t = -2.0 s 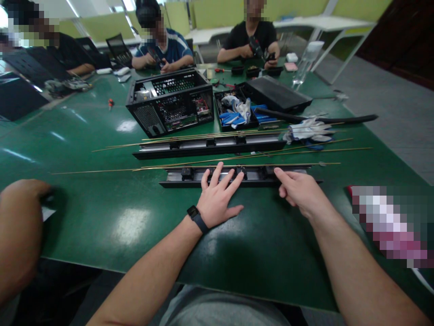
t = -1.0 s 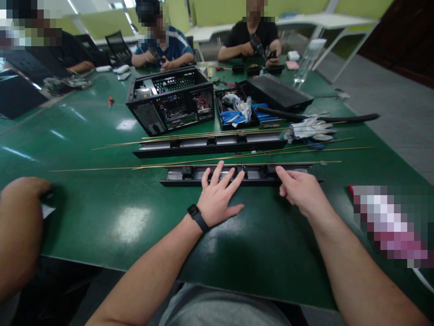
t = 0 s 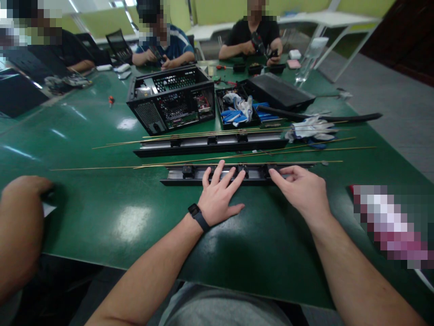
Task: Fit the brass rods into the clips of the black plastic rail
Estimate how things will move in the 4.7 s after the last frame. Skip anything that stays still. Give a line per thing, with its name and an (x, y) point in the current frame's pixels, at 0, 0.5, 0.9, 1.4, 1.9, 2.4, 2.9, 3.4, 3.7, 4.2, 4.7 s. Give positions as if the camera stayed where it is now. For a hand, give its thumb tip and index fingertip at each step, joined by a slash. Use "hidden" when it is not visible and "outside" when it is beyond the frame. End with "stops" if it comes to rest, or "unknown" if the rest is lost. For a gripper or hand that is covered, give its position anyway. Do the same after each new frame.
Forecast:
long thin brass rod: (201, 165) (200, 165) (201, 165) (200, 165) (201, 166) (201, 165) (201, 165) (200, 166) (200, 165) (197, 165) (211, 164)
right hand: (269, 168)/(278, 175) (266, 169)/(276, 175) (266, 170)/(276, 175) (284, 156)/(283, 173) (269, 166)/(275, 170) (267, 166)/(275, 174) (268, 167)/(276, 175) (287, 154)/(286, 167) (293, 160)/(293, 164) (288, 158)/(291, 164) (305, 161)/(308, 163)

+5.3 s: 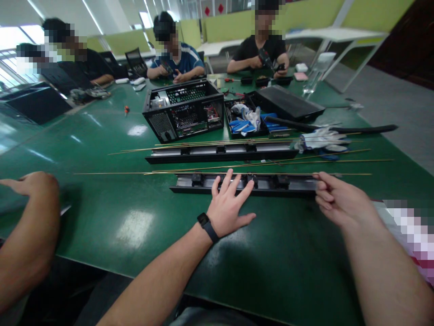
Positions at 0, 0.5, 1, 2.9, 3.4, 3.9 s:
long thin brass rod: (222, 174) (217, 173) hidden (202, 172) stops

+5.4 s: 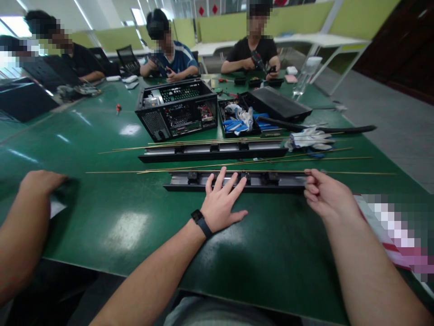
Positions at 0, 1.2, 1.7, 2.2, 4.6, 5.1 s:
long thin brass rod: (237, 171) (253, 171) (253, 170) (252, 171) (256, 170) (263, 171)
left hand: (243, 211)/(246, 180) (242, 207)/(244, 180) (241, 197)/(233, 186) (241, 197)/(231, 182) (246, 211)/(244, 177) unknown

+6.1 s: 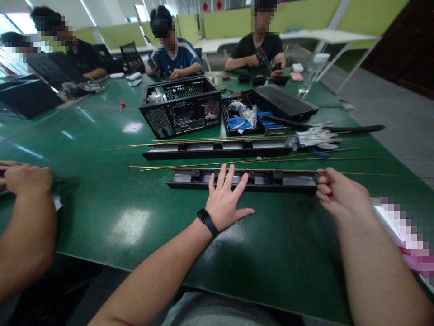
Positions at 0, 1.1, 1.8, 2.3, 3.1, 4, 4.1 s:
long thin brass rod: (285, 170) (299, 170) (304, 170) (312, 171) (315, 171) (320, 172) (320, 172)
right hand: (321, 171)/(320, 170) (327, 172)/(327, 170) (326, 171)/(324, 171) (331, 172)/(330, 171) (325, 172)/(324, 171) (340, 173)/(340, 172) (339, 172)/(340, 172)

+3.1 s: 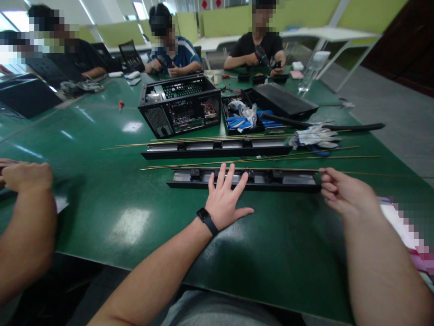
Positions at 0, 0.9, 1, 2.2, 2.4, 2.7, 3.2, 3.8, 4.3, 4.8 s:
long thin brass rod: (315, 170) (320, 170) (320, 171) (298, 169) (287, 169) (287, 170) (272, 169) (258, 169) (251, 169) (235, 169)
right hand: (324, 171)/(323, 170) (339, 171)/(340, 171) (339, 171)/(340, 171) (316, 170)/(316, 169) (297, 165)/(300, 170) (307, 165)/(308, 170) (302, 164)/(304, 170) (305, 168)/(304, 170) (303, 163)/(305, 170) (298, 166)/(300, 170)

